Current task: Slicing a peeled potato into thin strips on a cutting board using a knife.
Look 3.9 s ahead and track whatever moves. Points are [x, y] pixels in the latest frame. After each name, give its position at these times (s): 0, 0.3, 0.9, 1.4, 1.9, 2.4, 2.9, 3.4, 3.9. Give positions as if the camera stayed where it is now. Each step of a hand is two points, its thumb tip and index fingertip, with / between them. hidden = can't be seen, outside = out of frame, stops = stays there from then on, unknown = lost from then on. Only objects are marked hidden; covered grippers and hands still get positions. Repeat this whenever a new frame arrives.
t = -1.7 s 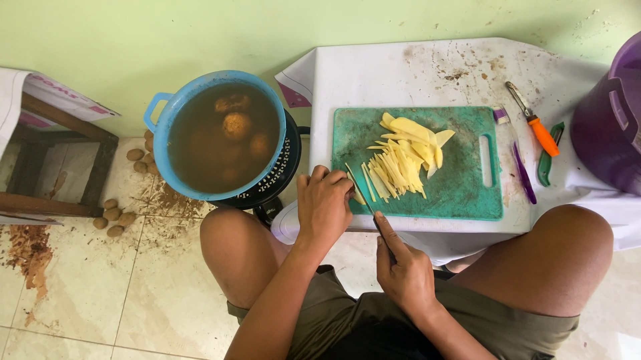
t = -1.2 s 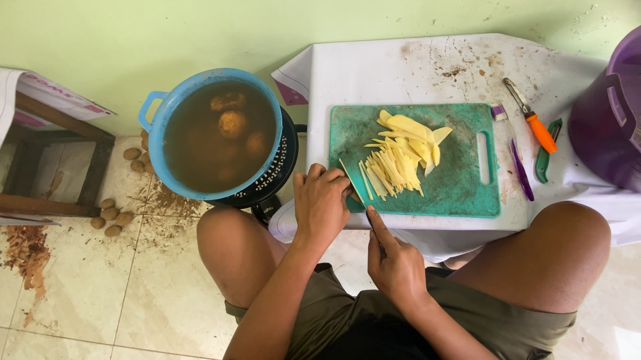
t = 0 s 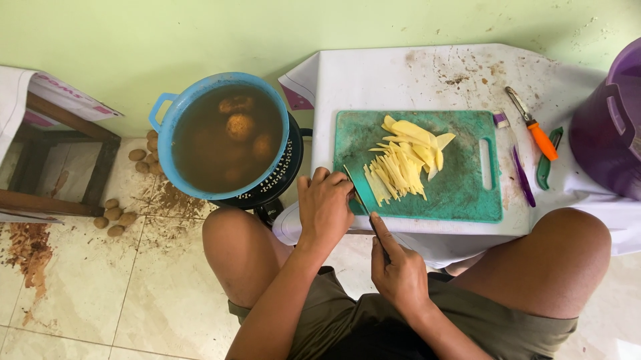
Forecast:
black-handled kitchen knife: [369, 211] [367, 207] [375, 205] [367, 212] [365, 211] [380, 205] [395, 203] [383, 213] [382, 225]
left hand: [343, 192]/[350, 195] [345, 192]/[349, 195] [344, 193]/[350, 196] [341, 194]/[349, 193] [344, 194]/[349, 192] [344, 194]/[348, 195] [390, 202]/[373, 175] [344, 180]/[354, 164] [333, 181]/[342, 166]
right hand: [379, 245]/[376, 214] [377, 240]/[374, 210] [383, 239]/[383, 210] [378, 245]/[375, 215] [376, 244]/[374, 212] [391, 234]/[385, 209] [407, 232]/[395, 208] [395, 245]/[391, 219] [398, 253]/[391, 230]

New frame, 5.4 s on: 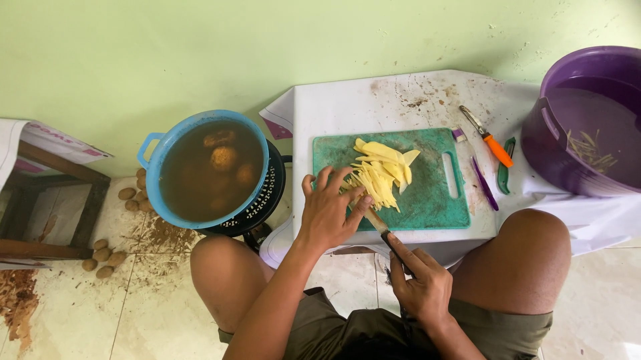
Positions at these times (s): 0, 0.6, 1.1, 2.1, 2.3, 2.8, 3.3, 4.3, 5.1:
black-handled kitchen knife: [382, 229] [426, 213] [428, 211] [421, 216] [420, 216] [417, 216] [421, 215] [468, 223] [443, 209]
pile of thin potato strips: [372, 186] [372, 186] [372, 186] [372, 186] [372, 186] [372, 186] [372, 186] [372, 186] [373, 201]
small bunch of potato slices: [372, 148] [384, 152] [372, 137] [373, 154] [368, 154] [335, 159] [332, 158] [325, 156] [325, 156]
left hand: [370, 198]/[362, 192] [375, 154]/[385, 147] [359, 146]/[363, 143] [355, 162]/[367, 154] [355, 159]/[361, 156] [325, 160]/[329, 150] [361, 155]/[367, 146] [380, 160]/[393, 153] [377, 179]/[380, 169]
right hand: [397, 255]/[393, 235] [431, 249]/[436, 226] [433, 248]/[437, 224] [426, 250]/[430, 227] [426, 251]/[428, 228] [423, 250]/[426, 227] [425, 249]/[429, 226] [484, 251]/[483, 225] [469, 232]/[457, 211]

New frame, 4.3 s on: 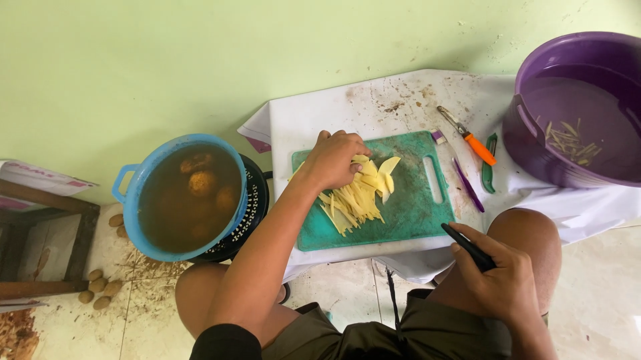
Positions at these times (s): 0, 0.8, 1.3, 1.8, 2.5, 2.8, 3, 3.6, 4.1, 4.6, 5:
black-handled kitchen knife: [441, 225] [416, 213] [415, 207] [415, 211] [404, 207] [403, 218] [402, 226] [405, 221] [410, 222] stops
left hand: [354, 167]/[366, 159] [350, 186]/[354, 176] [347, 192]/[346, 192] [345, 193]/[345, 194] [334, 195]/[340, 188] [335, 210]/[343, 194] [332, 210]/[341, 197] [330, 211]/[343, 192] [331, 210]/[341, 194] [331, 211]/[341, 189] [330, 211]/[349, 195]
right hand: [458, 252]/[456, 226] [442, 234]/[429, 214] [439, 228]/[429, 208] [439, 233]/[431, 212] [431, 230]/[421, 207] [429, 238]/[419, 217] [427, 247]/[416, 225] stops

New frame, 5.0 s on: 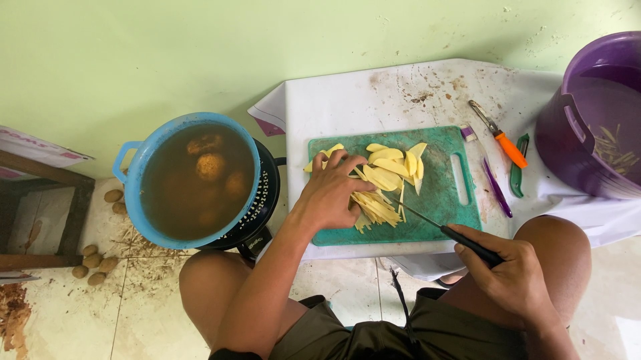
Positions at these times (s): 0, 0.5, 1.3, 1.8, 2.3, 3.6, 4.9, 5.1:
black-handled kitchen knife: [439, 227] [431, 221] [434, 227] [438, 221] [442, 220] [436, 218] [464, 218] [453, 221]
pile of flat potato slices: [397, 165] [397, 165] [397, 165] [397, 165] [397, 165] [394, 165] [405, 149] [407, 149]
left hand: [351, 207]/[371, 191] [352, 209]/[369, 192] [355, 210]/[368, 187] [353, 209]/[369, 195] [355, 211]/[366, 196] [363, 210]/[367, 187] [347, 182]/[346, 165] [334, 172]/[334, 157]
right hand: [461, 254]/[449, 230] [457, 247]/[446, 223] [459, 253]/[447, 229] [462, 248]/[452, 222] [466, 247]/[456, 222] [461, 241]/[450, 218] [482, 246]/[480, 223] [469, 250]/[469, 226]

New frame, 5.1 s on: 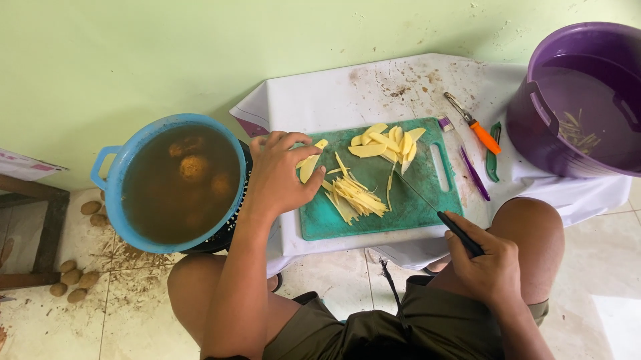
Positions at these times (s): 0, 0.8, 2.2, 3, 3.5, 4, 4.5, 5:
black-handled kitchen knife: [437, 211] [370, 242] [399, 217] [432, 213] [365, 230] [409, 226] [427, 226] [374, 232]
pile of thin potato strips: [355, 196] [355, 196] [400, 180] [404, 181] [404, 181] [405, 181] [406, 184] [400, 177]
left hand: [320, 170]/[319, 155] [310, 164]/[309, 151] [307, 168]/[309, 156] [348, 186]/[353, 180] [299, 165]/[303, 148] [327, 156]/[326, 144] [323, 161]/[330, 146] [324, 207]/[324, 206]
right hand: [453, 238]/[452, 215] [387, 271]/[385, 246] [417, 246]/[419, 225] [447, 244]/[448, 221] [378, 267]/[376, 233] [425, 262]/[420, 227] [442, 263]/[440, 231] [388, 264]/[386, 232]

